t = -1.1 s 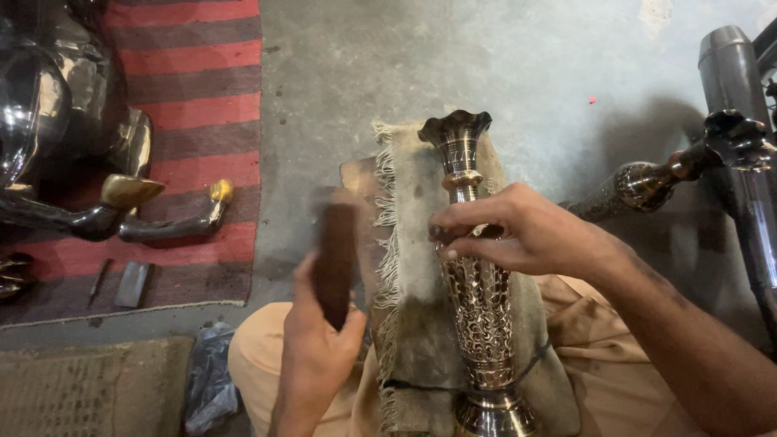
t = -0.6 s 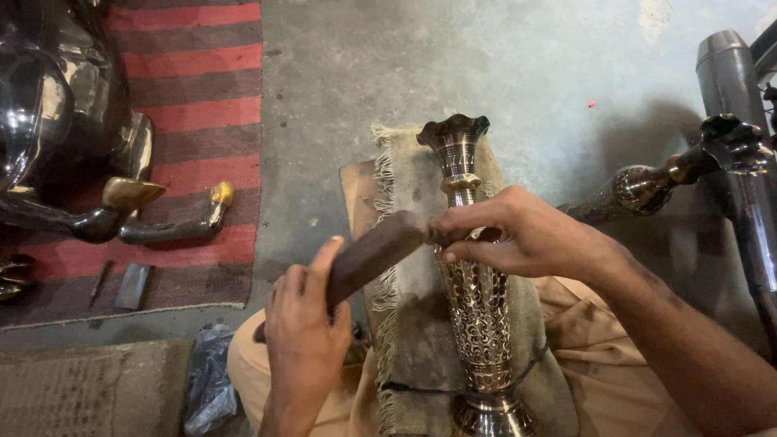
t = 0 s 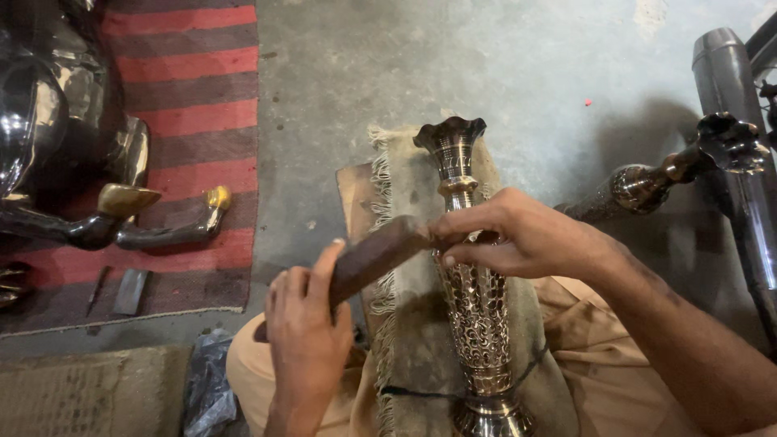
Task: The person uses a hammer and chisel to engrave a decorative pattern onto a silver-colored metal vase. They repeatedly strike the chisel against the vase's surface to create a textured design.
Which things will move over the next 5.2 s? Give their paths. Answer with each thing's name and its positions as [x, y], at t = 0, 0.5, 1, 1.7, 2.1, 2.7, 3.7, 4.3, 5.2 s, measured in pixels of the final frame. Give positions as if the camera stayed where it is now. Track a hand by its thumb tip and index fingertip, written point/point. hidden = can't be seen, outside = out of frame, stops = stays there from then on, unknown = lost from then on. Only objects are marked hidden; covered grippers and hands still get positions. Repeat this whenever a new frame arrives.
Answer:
dark wooden mallet stick: [345, 278] [333, 270] [342, 266] [349, 268] [304, 286] [302, 313] [436, 197] [400, 205] [373, 197]
small metal chisel: [441, 242] [435, 241] [435, 242] [437, 237] [427, 244] [520, 233] [509, 242] [504, 241] hidden
left hand: [343, 301]/[325, 240] [339, 291]/[314, 234] [342, 293]/[328, 232] [347, 299]/[333, 231] [340, 296]/[307, 244] [370, 325]/[329, 279] [379, 217]/[442, 151] [375, 204]/[437, 161] [370, 196]/[437, 148]
right hand: [455, 258]/[433, 249] [451, 259]/[425, 244] [450, 260]/[424, 247] [449, 257]/[433, 245] [441, 261]/[415, 240] [513, 241]/[516, 214] [495, 251]/[505, 226] [493, 251]/[501, 228] [493, 251]/[496, 230]

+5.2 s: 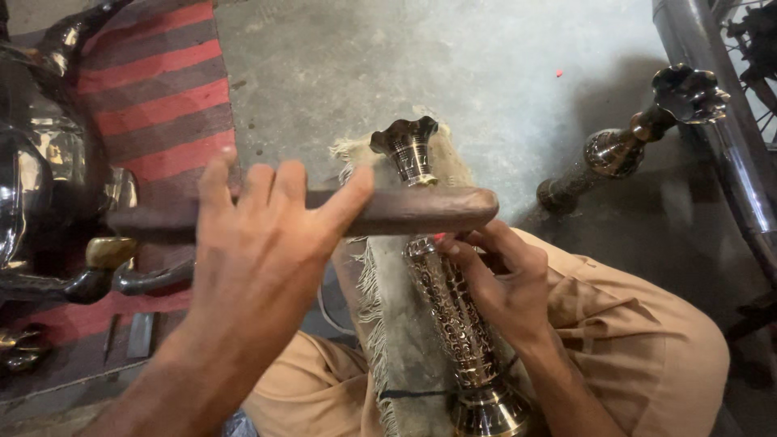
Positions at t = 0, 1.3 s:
dark wooden mallet stick: [310, 215] [401, 174]
left hand: [310, 214]/[362, 157] [356, 204]/[404, 120]

